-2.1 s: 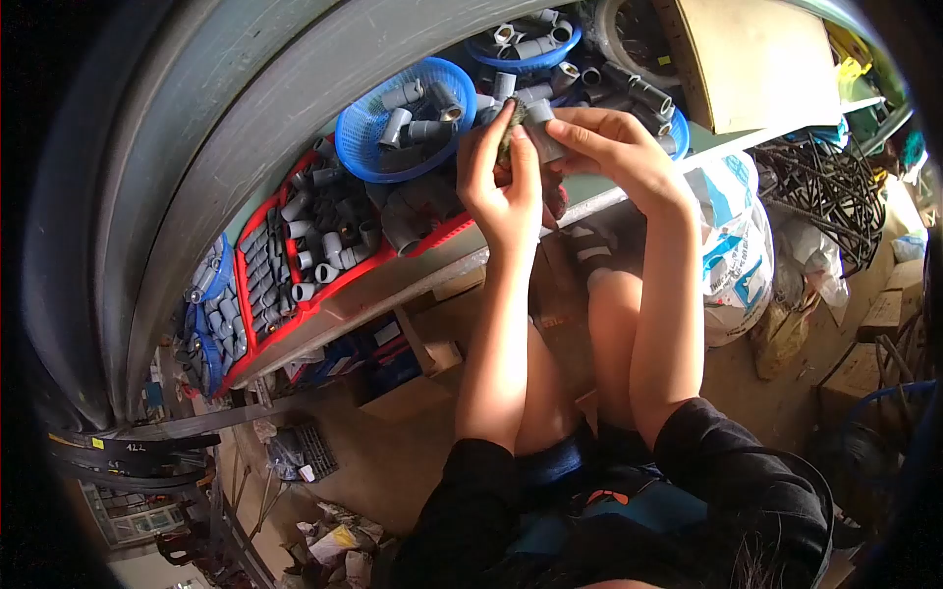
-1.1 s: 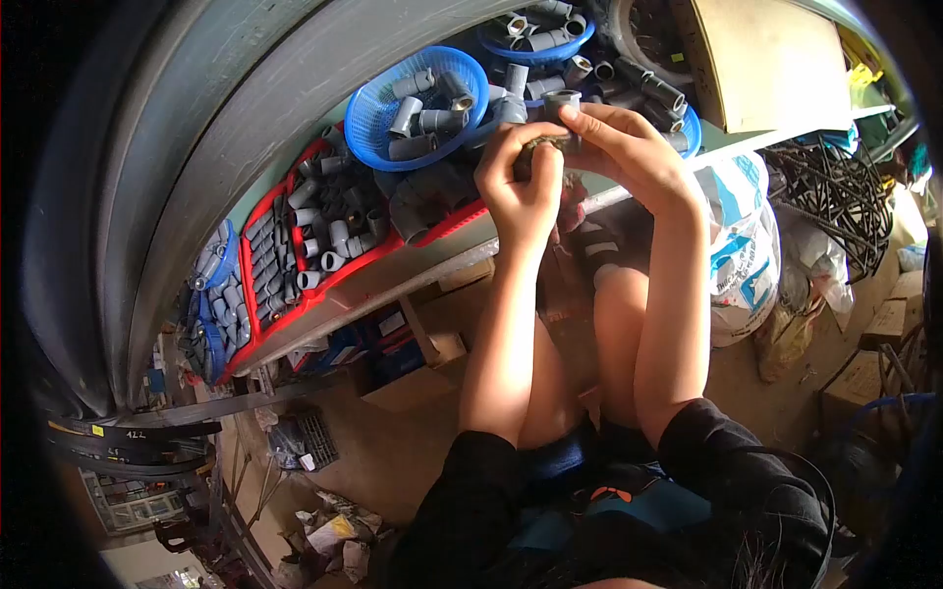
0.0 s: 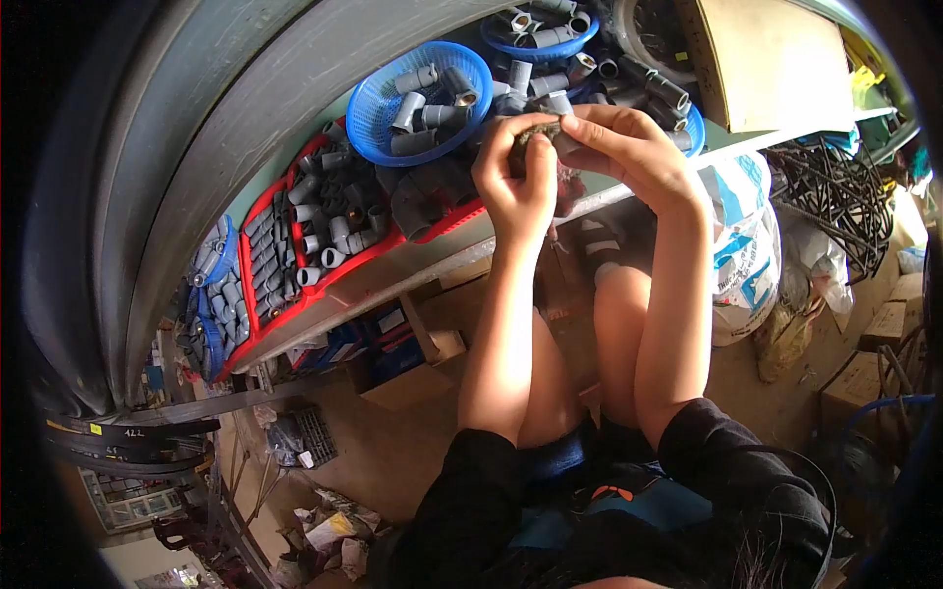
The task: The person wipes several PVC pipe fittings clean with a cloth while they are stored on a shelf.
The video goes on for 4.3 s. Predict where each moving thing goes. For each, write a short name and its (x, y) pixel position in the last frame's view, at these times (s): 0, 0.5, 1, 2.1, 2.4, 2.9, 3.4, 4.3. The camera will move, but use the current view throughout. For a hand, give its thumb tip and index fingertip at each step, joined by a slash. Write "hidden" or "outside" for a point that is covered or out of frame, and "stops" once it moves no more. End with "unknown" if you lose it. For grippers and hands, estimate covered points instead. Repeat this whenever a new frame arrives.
red patterned cloth rag: (542, 155) (544, 164) (548, 175) (550, 158) (555, 168) (548, 158) (539, 156) (557, 178)
gray PVC pipe fitting: (560, 118) (555, 116) (550, 123) (554, 116) (560, 119) (567, 119) (566, 126) (584, 100)
left hand: (531, 134)/(540, 119) (542, 147)/(556, 143) (526, 134)/(539, 122) (535, 132)/(545, 121) (533, 139)/(549, 127) (543, 122)/(530, 107) (544, 123)/(532, 114) (573, 142)/(556, 140)
right hand: (572, 120)/(551, 122) (583, 117)/(560, 102) (576, 118)/(555, 108) (571, 110)/(552, 105) (585, 103)/(558, 102) (589, 97)/(561, 103) (575, 108)/(556, 95) (610, 82)/(576, 72)

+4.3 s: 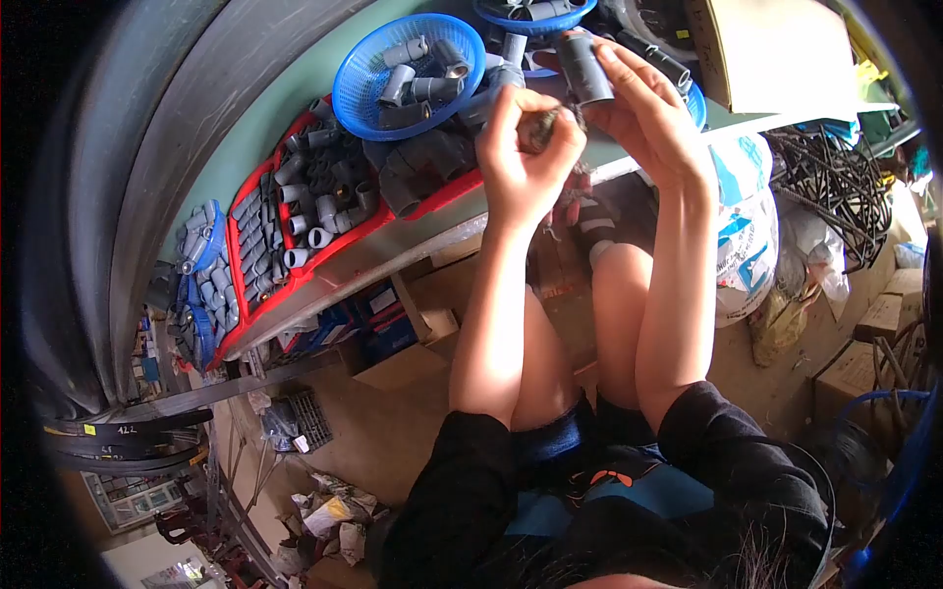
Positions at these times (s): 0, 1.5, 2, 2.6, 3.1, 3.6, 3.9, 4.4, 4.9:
red patterned cloth rag: (554, 150) (560, 172) (546, 170) (521, 168) (474, 163) (541, 198) (553, 184) (551, 144) (550, 116)
gray PVC pipe fitting: (584, 69) (579, 64) (568, 66) (572, 64) (456, 53) (420, 59) stops
gray PVC pipe fitting: hidden hidden hidden hidden (616, 115) (616, 115) (627, 113) (581, 73) (556, 60)
left hand: (571, 113)/(553, 111) (520, 83)/(547, 79) (511, 85)/(554, 86) (485, 98)/(517, 97) (424, 132)/(430, 122) (536, 150)/(521, 163) (497, 110)/(531, 104) (499, 89)/(515, 93) (549, 94)/(529, 68)
right hand: (611, 51)/(575, 41) (579, 91)/(562, 40) (582, 91)/(566, 35) (587, 66)/(572, 43) (435, 64)/(439, 27) (646, 119)/(659, 105) (619, 118)/(636, 101) (600, 72)/(583, 73) (577, 70)/(561, 49)

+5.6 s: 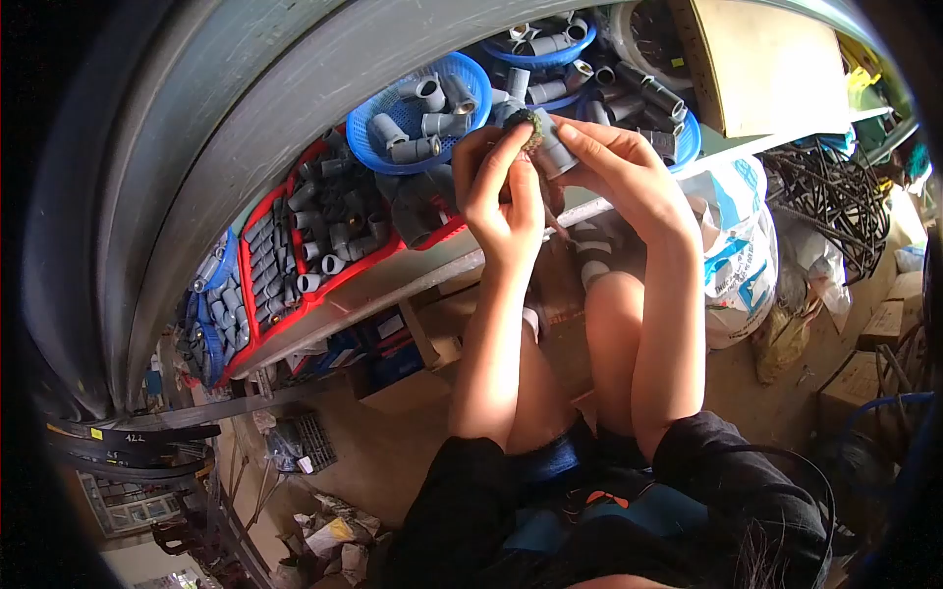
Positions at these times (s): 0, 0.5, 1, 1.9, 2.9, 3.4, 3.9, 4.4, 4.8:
red patterned cloth rag: (536, 159) (549, 182) (539, 185) (531, 183) (538, 175) (561, 173) (551, 143) (572, 174) (563, 170)
gray PVC pipe fitting: (548, 146) (547, 135) (537, 138) (535, 147) (568, 151) (567, 124) (567, 136) stops
left hand: (525, 157)/(532, 130) (530, 168)/(548, 151) (512, 165)/(523, 143) (517, 171)/(526, 147) (527, 162)/(535, 137) (576, 184)/(589, 153) (545, 161)/(550, 129) (567, 180)/(582, 156) (564, 178)/(575, 152)
right hand: (570, 129)/(546, 124) (570, 129)/(548, 116) (556, 150)/(536, 128) (557, 141)/(531, 145) (602, 128)/(557, 135) (598, 105)/(573, 118) (582, 103)/(561, 133) (586, 105)/(564, 135) (585, 105)/(568, 146)

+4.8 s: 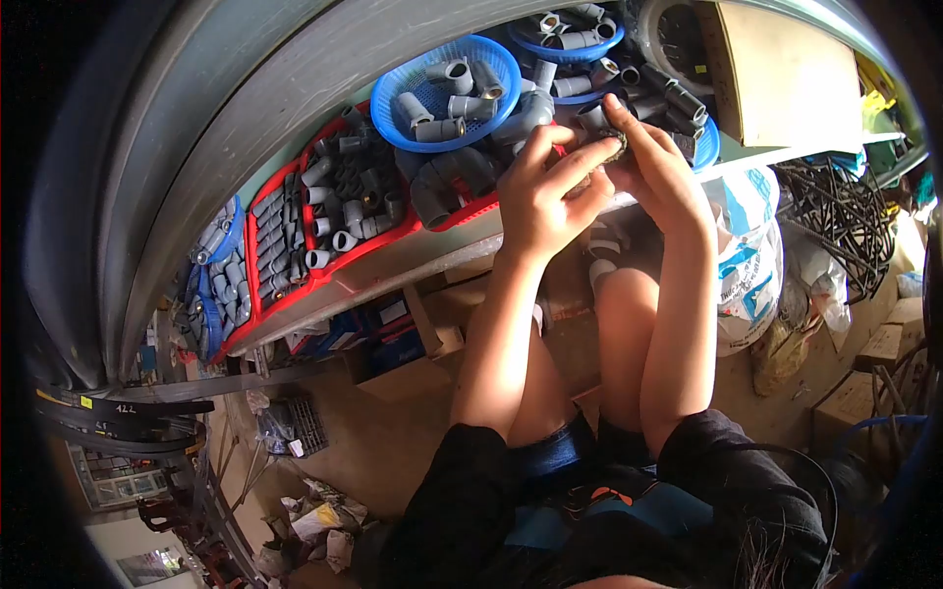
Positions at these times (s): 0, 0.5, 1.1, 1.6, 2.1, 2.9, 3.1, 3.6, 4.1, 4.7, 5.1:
red patterned cloth rag: (592, 159) (576, 158) (602, 170) (612, 168) (594, 150) (595, 143) (591, 143) (613, 168) (597, 169) (549, 163) (521, 180)
gray PVC pipe fitting: (601, 128) (603, 149) (616, 138) (613, 141) (622, 137) (613, 126) (612, 126) (626, 135) (641, 149) (603, 109) (474, 108)
left hand: (592, 168)/(606, 143) (576, 156)/(583, 129) (616, 175)/(631, 151) (621, 177)/(629, 145) (595, 149)/(599, 119) (598, 148)/(593, 116) (595, 148)/(592, 118) (609, 167)/(617, 140) (595, 167)/(604, 138) (547, 153)/(548, 128) (520, 176)/(512, 150)
right hand: (618, 98)/(598, 136) (605, 112)/(578, 117) (632, 105)/(604, 112) (630, 113)/(600, 100) (644, 105)/(608, 81) (617, 109)/(582, 109) (615, 108)/(586, 113) (629, 116)/(601, 118) (627, 113)/(600, 114) (614, 107)/(591, 95) (505, 72)/(503, 58)

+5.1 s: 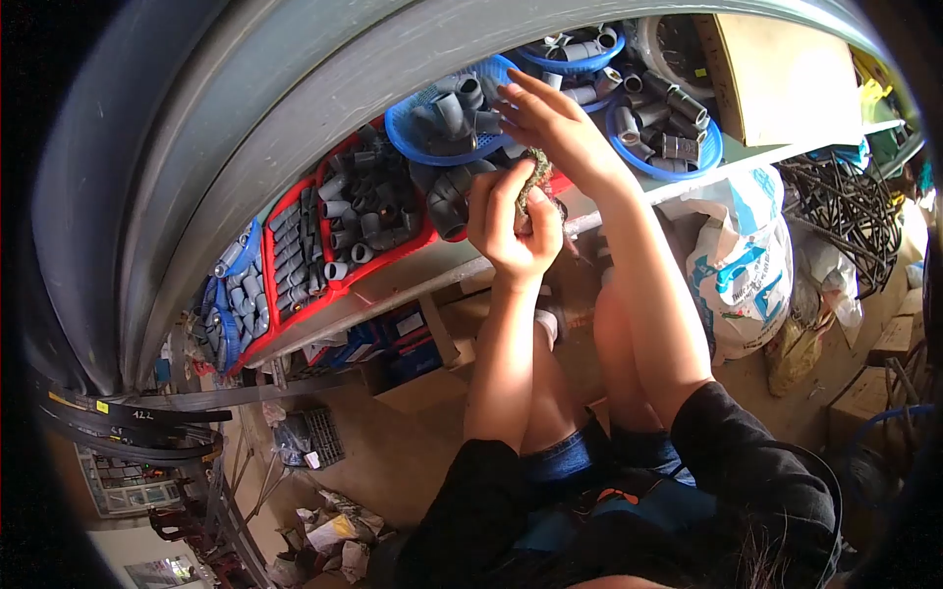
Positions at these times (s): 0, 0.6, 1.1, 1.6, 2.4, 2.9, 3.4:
red patterned cloth rag: (533, 188) (528, 172) (506, 155) (578, 155) (585, 159) (625, 171) (601, 162)
gray PVC pipe fitting: (488, 122) (454, 109) stops
gray PVC pipe fitting: (679, 149) (677, 149) (681, 144) (630, 119) (620, 150) (635, 139) (645, 156)
left hand: (532, 185)/(523, 160) (521, 162)/(517, 139) (434, 97)/(456, 105) (580, 147)/(572, 115) (590, 162)/(589, 128) (621, 178)/(634, 149) (606, 161)/(606, 131)
right hand: (513, 87)/(510, 72) (684, 161)/(678, 136) (685, 153)/(689, 138) (640, 104)/(614, 99) (637, 105)/(589, 113) (684, 95)/(606, 119) (699, 103)/(602, 136)

